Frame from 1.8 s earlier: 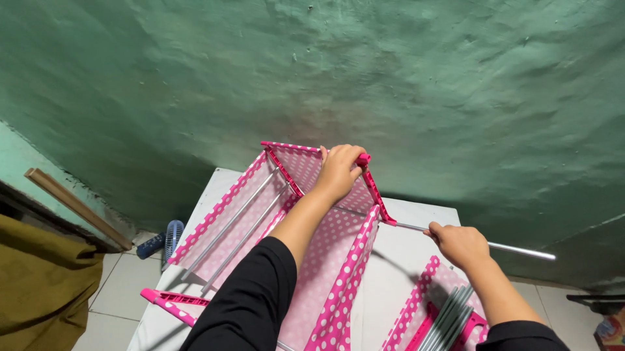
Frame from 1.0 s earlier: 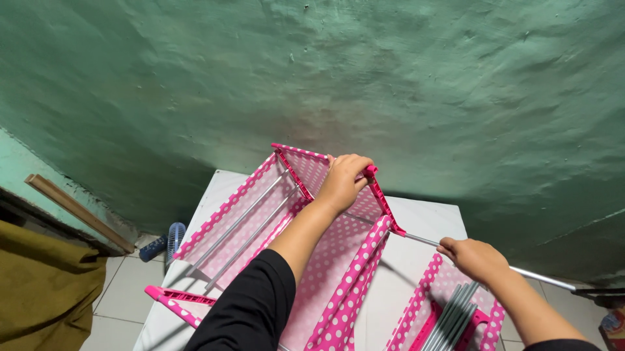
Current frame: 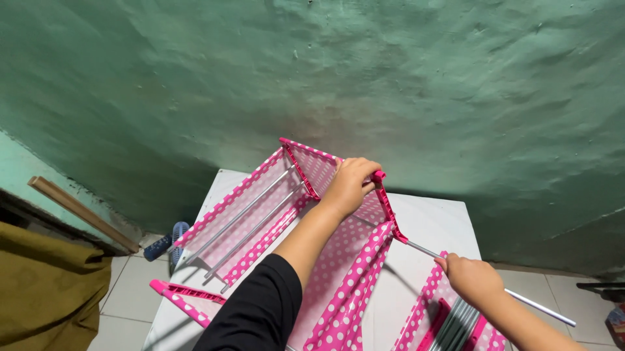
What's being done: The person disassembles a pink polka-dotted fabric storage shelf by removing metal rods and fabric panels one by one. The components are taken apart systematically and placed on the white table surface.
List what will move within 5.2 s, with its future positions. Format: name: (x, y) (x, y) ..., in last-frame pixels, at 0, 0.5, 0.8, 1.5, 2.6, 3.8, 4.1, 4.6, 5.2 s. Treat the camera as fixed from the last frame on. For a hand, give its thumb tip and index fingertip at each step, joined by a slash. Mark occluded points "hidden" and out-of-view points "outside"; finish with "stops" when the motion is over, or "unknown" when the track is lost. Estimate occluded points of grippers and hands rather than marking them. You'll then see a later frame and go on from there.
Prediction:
pink polka-dot shelf frame: (293, 239) (311, 239) (309, 230) (309, 214) (304, 218) (301, 219) (301, 218) (306, 219) (297, 218)
pink polka-dot fabric panel: (352, 291) (352, 291) (338, 291) (311, 280) (311, 280) (310, 282) (309, 284) (310, 290) (312, 296)
metal frame post rod: (488, 283) (467, 275) (446, 291) (398, 323) hidden hidden hidden hidden (396, 319)
left hand: (376, 183)/(379, 171) (265, 193)/(246, 140) (236, 276)/(223, 259) (233, 301)/(221, 280) (242, 299)/(233, 289) (236, 303)/(235, 300) (237, 306)/(233, 301) (236, 312)/(234, 305) (230, 299)/(230, 294)
right hand: (438, 262)/(456, 269) (453, 269)/(464, 283) (437, 281)/(440, 302) (398, 311)/(403, 321) (366, 275)/(378, 263) (392, 248)/(397, 247) (391, 252)/(393, 246) (389, 258)/(391, 252) (388, 267)/(397, 258)

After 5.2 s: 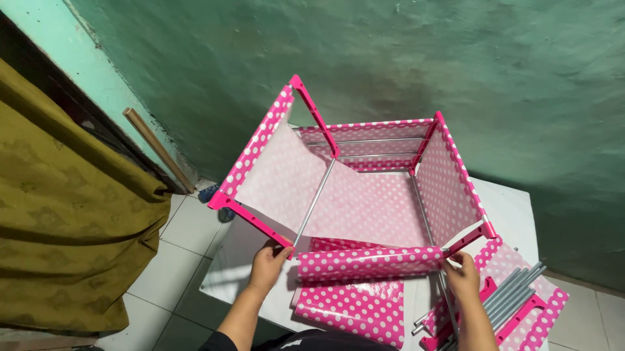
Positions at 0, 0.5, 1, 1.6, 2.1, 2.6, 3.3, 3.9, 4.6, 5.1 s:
pink polka-dot shelf frame: (361, 190) (361, 189) (360, 193) (371, 198) (356, 197) (352, 199) (369, 197) (376, 203) (366, 203) (366, 203)
pink polka-dot fabric panel: (369, 263) (364, 259) (354, 269) (365, 265) (365, 265) (365, 265) (374, 261) (380, 265) (372, 295) (378, 286)
left hand: (290, 249)/(290, 245) (299, 256)/(294, 248) (292, 254)/(285, 250) (295, 254)/(289, 246) (271, 248)/(273, 255) (262, 252)/(267, 270) (385, 258)/(382, 256) (387, 259)/(379, 259) (336, 279)/(336, 271) (333, 256)/(333, 251)
right hand: (443, 256)/(453, 250) (384, 268)/(384, 241) (397, 270)/(393, 260) (443, 268)/(455, 261) (444, 256)/(449, 254) (444, 251)/(451, 249) (444, 247)/(451, 242) (469, 256)/(472, 258) (419, 287)/(418, 271) (452, 287)/(446, 274)

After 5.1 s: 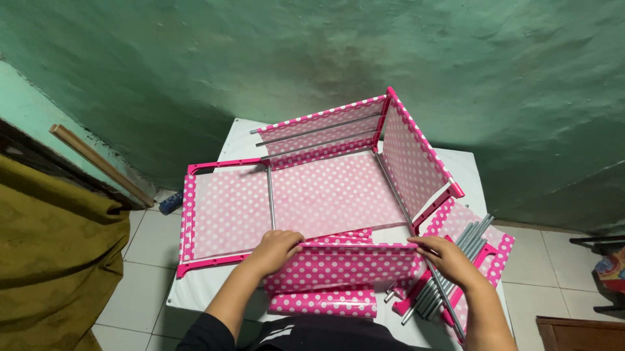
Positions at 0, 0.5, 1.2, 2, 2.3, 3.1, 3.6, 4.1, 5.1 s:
pink polka-dot fabric panel: (344, 266) (316, 255) (343, 246) (345, 236) (348, 233) (348, 230) (332, 245) (341, 221) (352, 215)
silver metal rod: (359, 245) (479, 271) (479, 264) hidden hidden hidden hidden hidden hidden
silver metal rod: hidden hidden hidden hidden (417, 265) (433, 248) (436, 244) stops
silver metal rod: hidden hidden hidden hidden hidden hidden hidden (351, 259) (555, 292)
silver metal rod: hidden (317, 272) (337, 266) (338, 255) (340, 254) (332, 258) (339, 251) stops
left hand: (301, 246)/(301, 241) (273, 236)/(274, 233) (289, 229)/(290, 224) (294, 232)/(294, 226) (294, 232)/(294, 227) (300, 230)/(304, 221) (295, 237)/(303, 232) (303, 267)/(298, 225) (270, 241)/(286, 228)
right hand: (417, 251)/(411, 239) (537, 327)/(532, 323) (458, 308)/(461, 308) (424, 287)/(434, 289) (403, 289)/(416, 291) (411, 266)/(422, 271) (378, 215)/(357, 213) (416, 238)/(405, 232) outside

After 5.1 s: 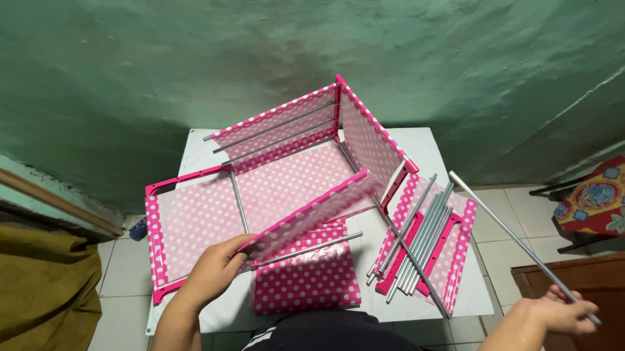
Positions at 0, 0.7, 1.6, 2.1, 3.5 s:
pink polka-dot fabric panel: (312, 214) (349, 226) (394, 234) (424, 241) (333, 297)
silver metal rod: (523, 247) (422, 238) hidden hidden (415, 228)
left hand: (243, 255)/(257, 239) (277, 255)/(296, 236) (335, 245)/(330, 228) (365, 276)/(376, 262) (280, 297)/(276, 282)
right hand: (597, 306)/(591, 302) (404, 274)/(411, 259) (454, 255)/(411, 241) (433, 257)/(452, 235) (407, 246)/(415, 229)

